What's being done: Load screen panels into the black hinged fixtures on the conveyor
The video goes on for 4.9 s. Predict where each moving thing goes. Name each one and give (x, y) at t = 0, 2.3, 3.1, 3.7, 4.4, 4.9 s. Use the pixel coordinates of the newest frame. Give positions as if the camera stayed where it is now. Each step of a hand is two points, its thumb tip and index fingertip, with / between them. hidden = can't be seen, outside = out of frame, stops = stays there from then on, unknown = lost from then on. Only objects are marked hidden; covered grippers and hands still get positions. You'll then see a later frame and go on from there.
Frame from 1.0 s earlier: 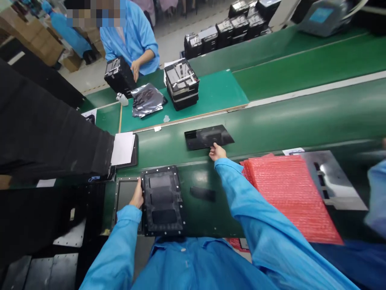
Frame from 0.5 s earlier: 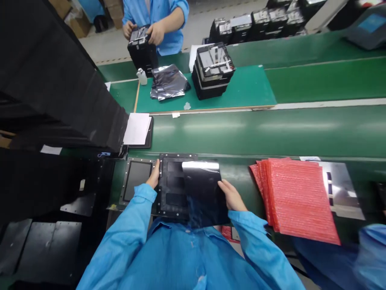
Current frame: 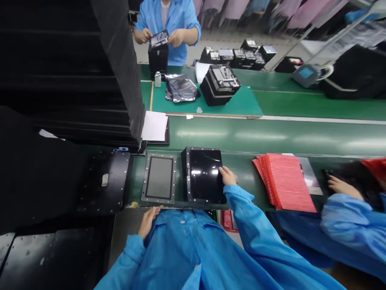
plain black fixture lid: (160, 178) (160, 178) (166, 175) (201, 183) (199, 180) (196, 179)
right hand: (216, 166)/(217, 167) (204, 156)/(197, 154) (213, 210)/(205, 196) (220, 179)/(210, 179) (223, 162)/(219, 155) (213, 148)/(209, 150)

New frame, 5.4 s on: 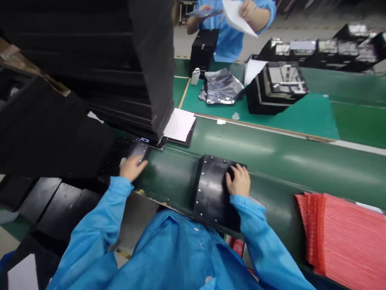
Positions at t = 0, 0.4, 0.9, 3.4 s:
black fixture base with cutouts: (217, 197) (209, 190) hidden hidden
plain black fixture lid: (221, 192) (231, 187) (231, 187) hidden
black fixture lid with one sticker: (125, 162) (131, 171) (200, 184) (218, 191)
black fixture base with cutouts: hidden (131, 174) (198, 187) hidden
left hand: (147, 164)/(144, 160) (122, 176)/(114, 171) (182, 176)/(179, 170) unknown
right hand: (226, 172)/(227, 166) (146, 177)/(151, 171) (215, 196)/(215, 191) (242, 194)/(241, 191)

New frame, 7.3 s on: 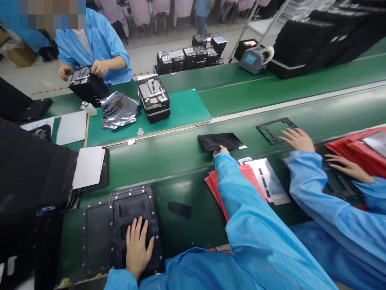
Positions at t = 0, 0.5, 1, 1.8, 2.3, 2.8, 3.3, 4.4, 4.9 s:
black fixture lid with one sticker: (98, 236) (98, 236) (98, 236) (98, 236) (98, 236) (98, 236) (98, 236) (97, 238) (123, 249)
black fixture base with cutouts: (134, 230) (134, 230) (134, 230) (134, 230) (133, 228) (131, 232) (125, 227) stops
glossy black screen panel: (221, 142) (194, 201) (139, 225) (136, 228) (133, 229) (134, 230) (133, 227) (132, 222) hidden
left hand: (149, 235)/(148, 221) (144, 239)/(144, 227) (66, 283)/(77, 275) (124, 256)/(120, 235) (115, 201)/(114, 193) (124, 209)/(117, 198) (133, 272)/(142, 267) (85, 247)/(86, 233) (128, 286)/(132, 266)
right hand: (216, 138)/(211, 140) (203, 202)/(205, 194) (147, 229)/(155, 223) (156, 248)/(162, 231) (144, 197)/(149, 183) (142, 187)/(144, 180) (132, 199)/(126, 197) (132, 273)/(131, 253) (136, 239)/(135, 230)

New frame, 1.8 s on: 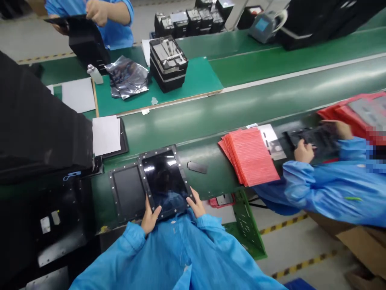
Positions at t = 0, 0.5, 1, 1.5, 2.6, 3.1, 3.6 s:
black fixture lid with one sticker: (128, 192) (128, 192) (128, 192) (128, 192) (132, 192) (168, 190) (166, 182)
left hand: (159, 204)/(148, 192) (145, 161)/(140, 156) (155, 167)/(145, 159) (171, 211)/(177, 209) (123, 199)/(118, 191) (175, 215)/(173, 204) (163, 219)/(145, 205)
right hand: (185, 196)/(186, 186) (171, 157)/(171, 146) (169, 147)/(168, 143) (159, 159)/(152, 159) (171, 212)/(166, 199) (177, 183)/(170, 180) (195, 161)/(191, 158)

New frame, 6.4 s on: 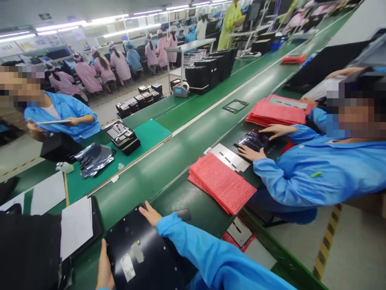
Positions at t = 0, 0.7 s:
left hand: (108, 233)/(119, 229) (130, 279)/(117, 268)
right hand: (138, 203)/(144, 196) (169, 231)/(171, 213)

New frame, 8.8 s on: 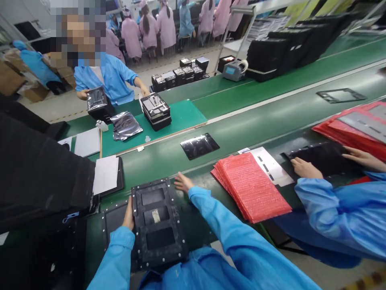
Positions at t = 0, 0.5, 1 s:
glossy black screen panel: (200, 146) (199, 143) (203, 196)
left hand: (132, 198)/(141, 197) (117, 275)/(123, 269) unknown
right hand: (180, 171)/(178, 174) (199, 147)/(197, 148) (210, 193)/(204, 186)

